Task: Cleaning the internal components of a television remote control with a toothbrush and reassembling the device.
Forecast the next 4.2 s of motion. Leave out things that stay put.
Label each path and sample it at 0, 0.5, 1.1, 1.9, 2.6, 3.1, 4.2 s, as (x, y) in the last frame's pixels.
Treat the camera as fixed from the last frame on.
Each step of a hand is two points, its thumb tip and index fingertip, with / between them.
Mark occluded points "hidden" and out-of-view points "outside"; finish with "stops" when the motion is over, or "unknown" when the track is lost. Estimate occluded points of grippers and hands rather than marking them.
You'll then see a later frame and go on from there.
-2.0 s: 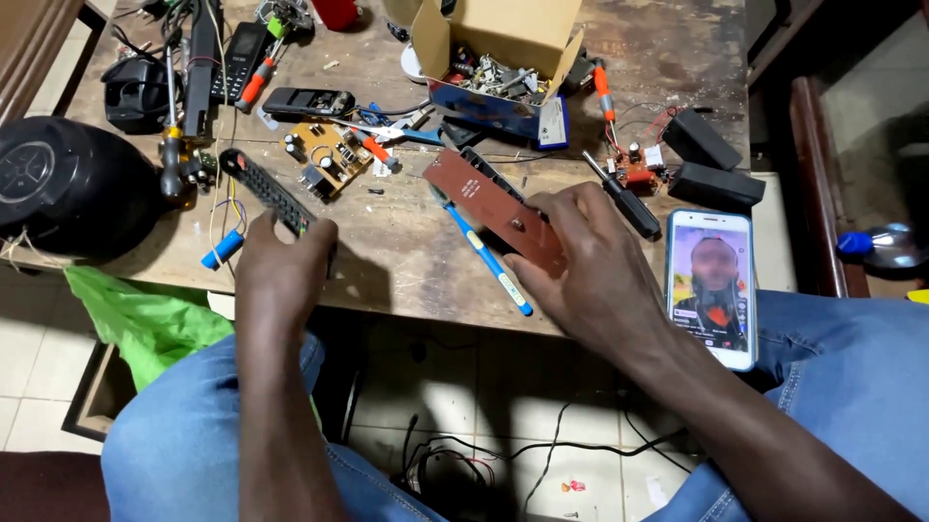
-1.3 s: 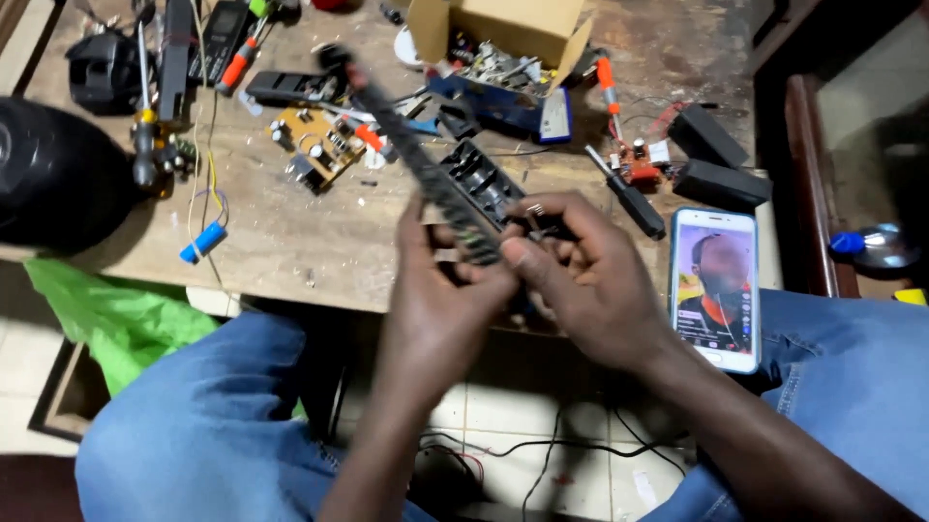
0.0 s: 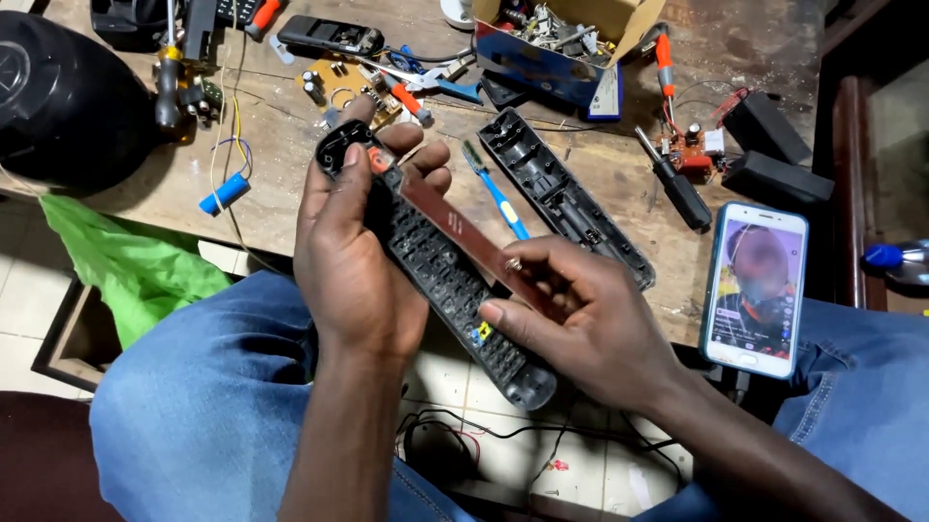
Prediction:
remote front shell with rubber keypad: (436, 268) (441, 260) (447, 260) (451, 260) (453, 264) (467, 268) (415, 249)
long brown and green circuit board: (486, 254) (487, 241) (489, 246) (489, 243) (485, 247) (496, 253) (417, 224)
left hand: (357, 149)/(366, 106) (358, 156)/(391, 119) (355, 178)/(405, 119) (363, 175)/(424, 132) (344, 167)/(420, 140) (404, 156)/(455, 140) (330, 145)/(335, 125)
right hand: (486, 312)/(494, 269) (495, 301)/(507, 223) (502, 306)/(513, 235) (503, 306)/(515, 234) (495, 308)/(506, 237) (494, 310)/(513, 234) (512, 307)/(520, 229)

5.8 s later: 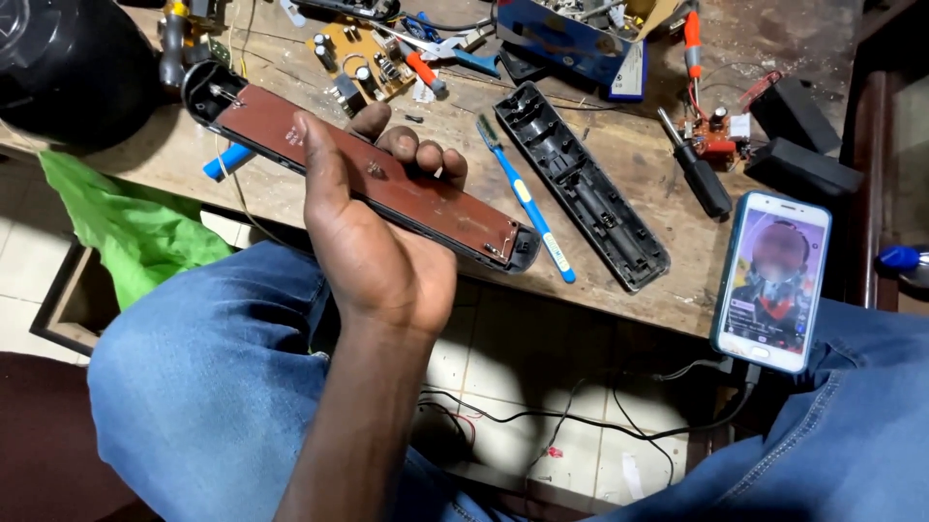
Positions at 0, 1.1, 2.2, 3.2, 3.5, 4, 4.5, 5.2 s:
remote front shell with rubber keypad: (363, 196) (410, 190) (413, 193) (430, 157) stops
long brown and green circuit board: (370, 170) (421, 170) (444, 178) (519, 114) (491, 109) (449, 128) (457, 137) (543, 157)
black remote back shell: (582, 186) (582, 186) (582, 186) (582, 186) (582, 186) (582, 186) (584, 181) (585, 126)
left hand: (296, 125)/(379, 118) (306, 144)/(434, 120) (316, 125)/(411, 115) (389, 137)/(327, 113) (513, 130)/(508, 103) (487, 130)/(450, 104) (481, 131)/(472, 125) (566, 172)/(565, 140)
right hand: (848, 439)/(887, 450) (556, 260)/(551, 250) (532, 283)/(534, 224) (594, 217)/(599, 183) (553, 232)/(564, 195) (624, 176)/(619, 174) (606, 220)/(612, 169) (657, 158)/(609, 135)

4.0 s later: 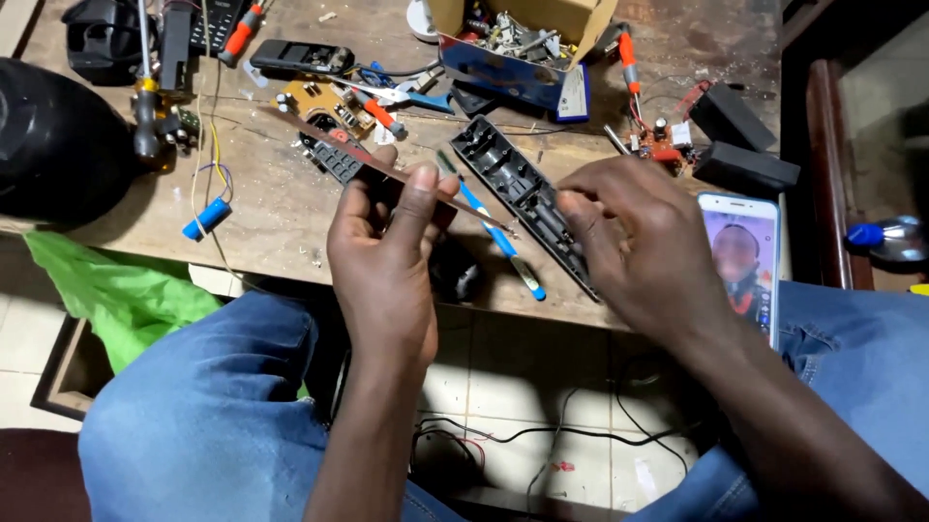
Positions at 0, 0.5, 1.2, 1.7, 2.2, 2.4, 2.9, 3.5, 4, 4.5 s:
long brown and green circuit board: (395, 174) (402, 182) (481, 192) (471, 186) (473, 185) (473, 182) (476, 184) (478, 181) (470, 174) (465, 173)
black remote back shell: (531, 203) (536, 204) (513, 161) (535, 141) (527, 141) (522, 142) (502, 145) (492, 147) (480, 146) (471, 146)
left hand: (425, 174)/(397, 150) (420, 175)/(417, 168) (501, 206)/(501, 173) (495, 204)/(485, 166) (505, 204)/(493, 165) (510, 206)/(493, 170) (519, 210)/(499, 165) (530, 210)/(482, 155) (529, 213)/(481, 152) (525, 214)/(485, 201)
right hand: (561, 200)/(562, 197) (563, 238)/(562, 190) (582, 183)/(542, 164) (592, 190)/(565, 152) (579, 198)/(556, 150) (574, 203)/(550, 156) (560, 224)/(544, 171) (558, 235)/(540, 176) (553, 234)/(531, 177) (533, 260)/(529, 178)

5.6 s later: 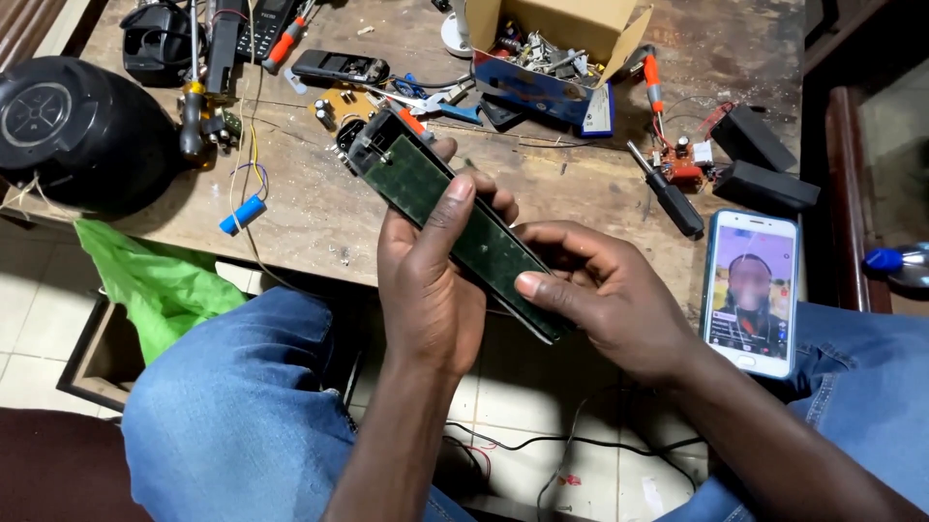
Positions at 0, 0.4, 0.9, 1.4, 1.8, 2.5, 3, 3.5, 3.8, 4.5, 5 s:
long brown and green circuit board: (464, 235) (481, 229) (493, 217) (501, 220) (501, 226) (514, 218) (515, 218) (513, 226) (511, 226) (499, 222) (454, 215)
black remote back shell: (472, 220) (472, 248) (473, 237) (478, 237) (482, 241) (488, 233) (490, 238) (493, 241) (494, 243) (481, 240) (446, 234)
left hand: (464, 185)/(447, 147) (408, 182)/(429, 154) (414, 186)/(437, 155) (424, 186)/(440, 164) (449, 188)/(451, 149) (452, 187)/(473, 159) (437, 184)/(459, 160) (439, 188)/(454, 150) (465, 193)/(457, 140) (444, 186)/(433, 135) (332, 177)/(366, 167)
right hand: (523, 285)/(508, 246) (510, 283)/(518, 219) (533, 266)/(528, 230) (539, 265)/(533, 232) (533, 274)/(535, 239) (542, 263)/(546, 236) (545, 258)/(542, 233) (546, 267)/(545, 247) (543, 278)/(549, 250) (547, 273)/(535, 243) (588, 252)/(569, 226)

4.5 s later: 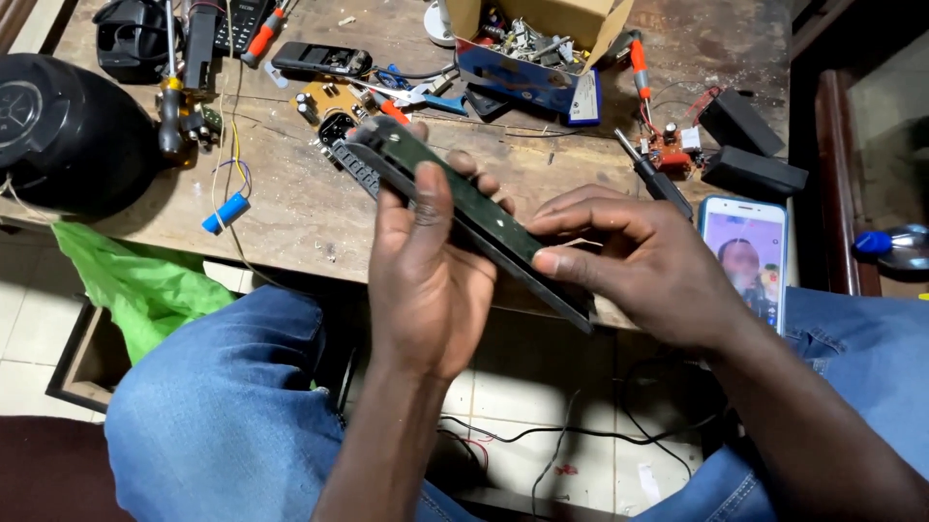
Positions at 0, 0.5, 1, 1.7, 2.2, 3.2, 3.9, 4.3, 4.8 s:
long brown and green circuit board: (488, 213) (442, 208) (452, 216) (460, 221) (481, 224) (533, 225) (526, 229) stops
black remote back shell: (470, 232) (434, 227) (453, 242) (456, 249) (462, 239) (494, 232) (502, 245) stops
left hand: (430, 177)/(419, 126) (315, 171)/(351, 160) (325, 178)/(382, 173) (331, 178)/(395, 173) (417, 176)/(424, 158) (452, 198)/(461, 152) (416, 189)/(484, 169) (426, 188)/(463, 148) (449, 199)/(465, 151)
right hand: (538, 265)/(526, 234) (580, 242)/(560, 216) (595, 306)/(568, 224) (575, 311)/(563, 249) (549, 294)/(536, 232) (560, 277)/(552, 223) (557, 275)/(553, 232) (557, 279)/(547, 234) (556, 277)/(546, 245)

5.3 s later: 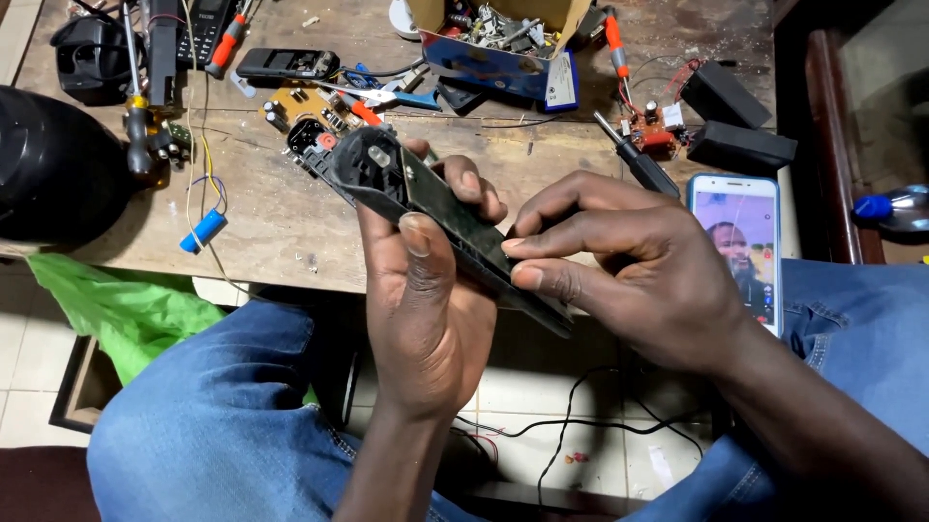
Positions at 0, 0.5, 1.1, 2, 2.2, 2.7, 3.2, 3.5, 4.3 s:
long brown and green circuit board: (483, 238) (484, 241) (479, 234) (353, 222) (340, 229) (349, 247) (400, 246) (403, 232) (469, 168)
black remote back shell: (459, 246) (460, 251) (456, 245) (335, 246) (325, 253) (335, 262) (385, 256) (389, 255) (419, 253)
left hand: (416, 226)/(423, 154) (419, 233)/(422, 158) (411, 226)/(416, 150) (196, 236)/(257, 134) (161, 269)/(240, 157) (278, 186)/(262, 161) (302, 203)/(328, 162) (238, 221)/(333, 159) (249, 207)/(350, 175)
right hand: (517, 273)/(507, 253) (517, 277)/(507, 257) (519, 286)/(507, 249) (518, 316)/(522, 269) (502, 297)/(501, 262) (515, 254)/(525, 275) (484, 316)/(473, 241) (488, 305)/(479, 245) (572, 235)/(538, 217)

